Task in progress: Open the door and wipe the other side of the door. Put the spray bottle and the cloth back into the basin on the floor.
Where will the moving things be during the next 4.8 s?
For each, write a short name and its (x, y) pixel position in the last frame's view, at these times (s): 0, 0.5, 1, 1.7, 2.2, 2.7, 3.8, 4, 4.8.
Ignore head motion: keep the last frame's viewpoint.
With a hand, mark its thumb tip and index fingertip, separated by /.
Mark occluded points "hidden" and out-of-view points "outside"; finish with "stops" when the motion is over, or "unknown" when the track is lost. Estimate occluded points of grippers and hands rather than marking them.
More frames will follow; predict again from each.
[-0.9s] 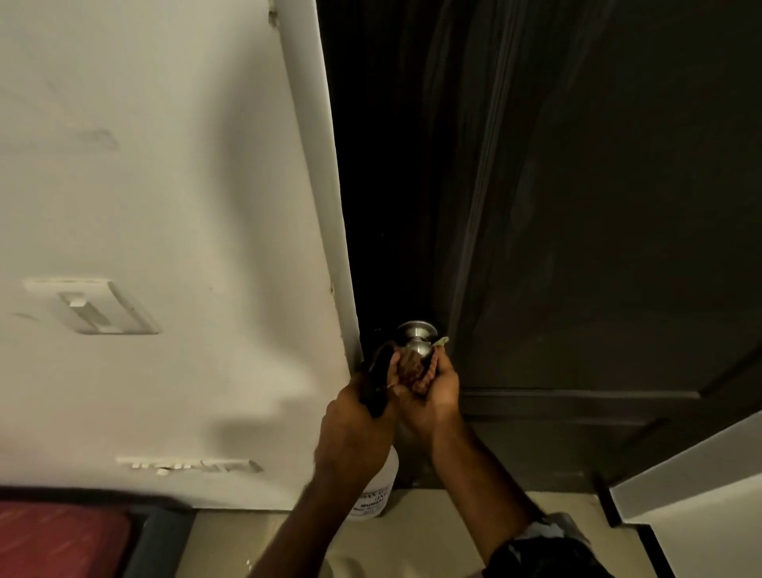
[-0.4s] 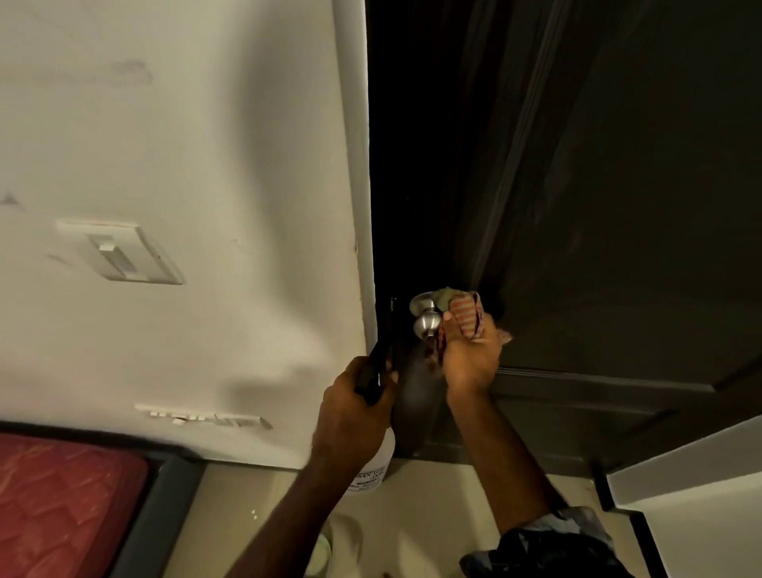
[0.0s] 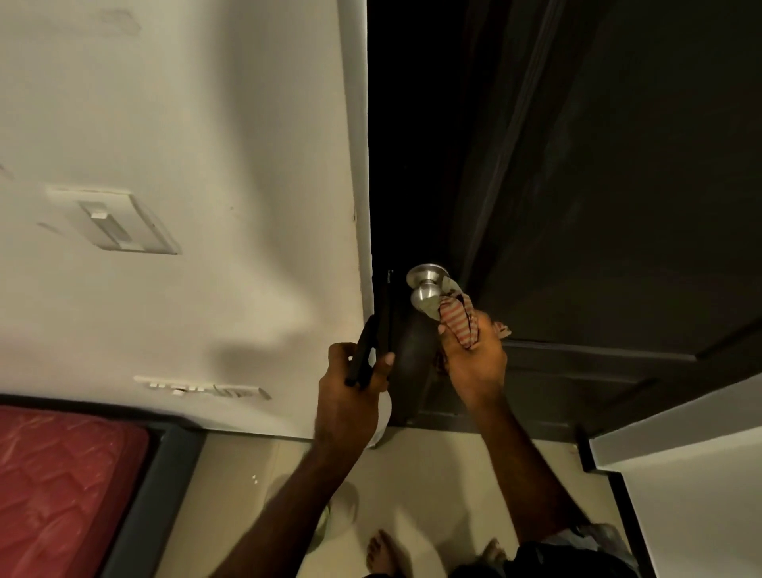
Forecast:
white spray bottle with black nozzle: (364, 367) (331, 442) outside (297, 528) (326, 465) (336, 459) (239, 554) outside (244, 533)
red checked cloth: (457, 317) (469, 404) (431, 536) (359, 530) (374, 456) (389, 465) (289, 564) outside (286, 536)
left hand: (386, 353)/(365, 349) (352, 428)/(344, 422) outside (320, 520)/(316, 524) (350, 458)/(345, 443) (360, 451)/(355, 430) (257, 537)/(257, 510) (221, 574)/(216, 560) (255, 531)/(253, 539)
right hand: (445, 328)/(457, 316) (471, 396)/(481, 384) (426, 526)/(445, 499) (353, 498)/(367, 479) (400, 380)/(409, 374) (428, 312)/(422, 283) (288, 534)/(286, 540) (271, 573)/(276, 561) (290, 544)/(296, 525)

